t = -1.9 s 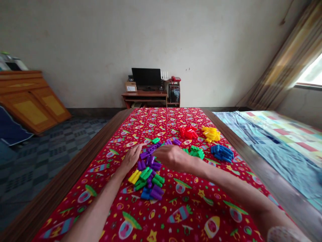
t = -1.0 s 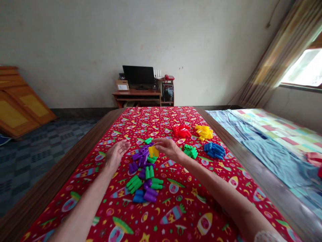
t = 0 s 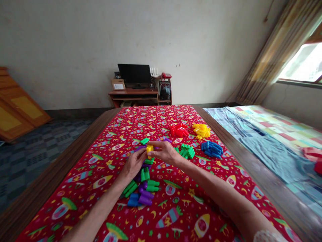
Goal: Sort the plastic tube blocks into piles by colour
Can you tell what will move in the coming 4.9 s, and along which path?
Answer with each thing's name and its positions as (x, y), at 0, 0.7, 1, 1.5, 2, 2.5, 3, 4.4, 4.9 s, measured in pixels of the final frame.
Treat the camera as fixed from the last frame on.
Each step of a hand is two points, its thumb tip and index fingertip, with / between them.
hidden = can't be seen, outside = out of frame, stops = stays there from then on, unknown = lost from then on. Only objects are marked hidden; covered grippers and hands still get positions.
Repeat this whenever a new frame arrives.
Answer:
yellow tube block: (150, 151) (198, 131) (198, 130) hidden hidden hidden hidden hidden hidden
left hand: (151, 152)/(152, 152) (142, 149)/(145, 149) (142, 149)/(146, 149) (143, 150)/(146, 150) (144, 151)/(147, 152) (144, 153)/(148, 152) (145, 154)/(149, 153) stops
right hand: (145, 154)/(144, 145) (200, 131)/(197, 129) (200, 129)/(197, 128) (192, 134)/(190, 132) (194, 130)/(193, 128) (208, 128)/(205, 124) (206, 126)/(204, 126) unknown

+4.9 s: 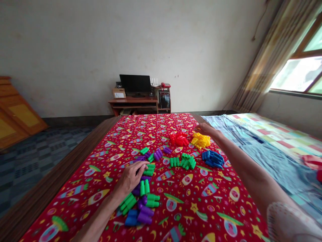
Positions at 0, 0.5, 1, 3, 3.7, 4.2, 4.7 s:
green tube block: (149, 169) (149, 169) (149, 169) (147, 174) (184, 154) hidden hidden
small green tube block: (151, 157) (151, 157) (151, 157) (151, 157) (151, 157) (150, 158) (173, 162)
left hand: (145, 165)/(150, 165) (145, 165)/(150, 164) (148, 170)/(150, 163) (137, 163)/(142, 156) (137, 164)/(143, 158) (131, 162)/(137, 154) (132, 163)/(138, 156)
right hand: (194, 130)/(196, 134) (187, 156)/(182, 151) (176, 170)/(171, 163) (150, 176)/(146, 175) (183, 149)/(183, 152) (155, 158)/(151, 159) (172, 165)/(172, 164)

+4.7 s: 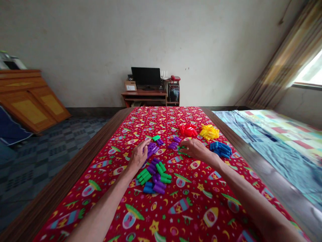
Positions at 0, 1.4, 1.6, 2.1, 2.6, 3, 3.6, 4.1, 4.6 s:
green tube block: (156, 138) (179, 135) (197, 146) hidden hidden hidden hidden hidden hidden
green tube block: (160, 167) (160, 167) (160, 167) (160, 167) (181, 153) (194, 144) hidden hidden hidden
purple tube block: (159, 188) (159, 188) (159, 188) (159, 188) (159, 188) (159, 188) hidden hidden (195, 143)
left hand: (146, 146)/(151, 141) (143, 145)/(147, 139) (143, 145)/(148, 139) (144, 147)/(148, 140) (144, 147)/(148, 140) (143, 145)/(146, 139) (144, 173)/(147, 169) (147, 176)/(147, 165) (148, 176)/(146, 163)
right hand: (181, 151)/(181, 150) (181, 138)/(179, 135) (193, 147)/(192, 147) (184, 157)/(185, 160) unknown

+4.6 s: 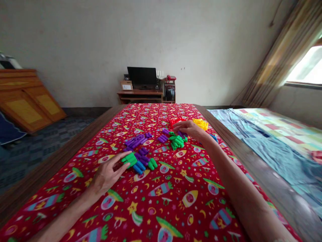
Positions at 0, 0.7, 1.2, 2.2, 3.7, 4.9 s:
green tube block: (152, 164) (152, 164) (152, 164) (152, 164) (153, 163) (150, 155)
green tube block: (130, 160) (133, 157) (183, 135) (189, 136) hidden hidden
blue tube block: (139, 167) (139, 167) (139, 167) (146, 162) (209, 133) hidden
purple tube block: (181, 134) (199, 156) (196, 158) stops
left hand: (131, 163)/(131, 153) (134, 161)/(134, 151) (156, 156)/(157, 149) (144, 161)/(148, 162) (152, 167)/(157, 160) (152, 157)/(152, 153)
right hand: (178, 131)/(172, 129) (189, 145)/(184, 146) (184, 137)/(183, 138) (192, 135)/(193, 136) (210, 132)/(208, 132) (192, 130)/(189, 132)

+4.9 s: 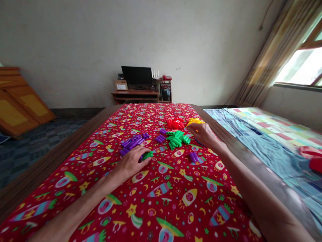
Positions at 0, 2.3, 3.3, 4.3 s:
green tube block: (148, 155) (189, 152) (183, 134) hidden
purple tube block: (160, 138) (203, 150) (199, 156) hidden
purple tube block: hidden (168, 160) (186, 163) hidden
left hand: (150, 157)/(150, 154) (167, 166)/(173, 157) (187, 168)/(189, 161) (132, 148)/(132, 142)
right hand: (189, 130)/(187, 131) (199, 154)/(196, 151) (185, 137)/(180, 134) (159, 133)/(157, 133)

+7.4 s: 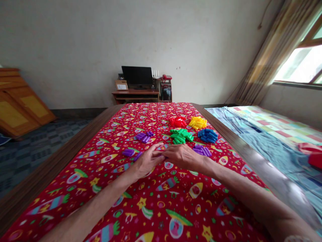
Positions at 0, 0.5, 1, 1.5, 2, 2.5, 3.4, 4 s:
purple tube block: (142, 164) (142, 164) (142, 164) (142, 164) (143, 163) (158, 159) (157, 160) (183, 157)
purple tube block: (129, 153) (132, 153) (158, 147) (189, 141) hidden hidden hidden hidden
left hand: (164, 155)/(164, 145) (137, 156)/(141, 148) (144, 148)/(143, 142) (151, 157)/(151, 149) (142, 167)/(146, 159) (159, 162)/(158, 159) (159, 164)/(162, 155) (181, 163)/(187, 152)
right hand: (165, 158)/(162, 158) (187, 146)/(195, 151) (181, 143)/(179, 145) (185, 144)/(186, 145) (188, 143)/(195, 145) (162, 169)/(160, 159) (204, 145)/(202, 146) (190, 120)/(191, 127)

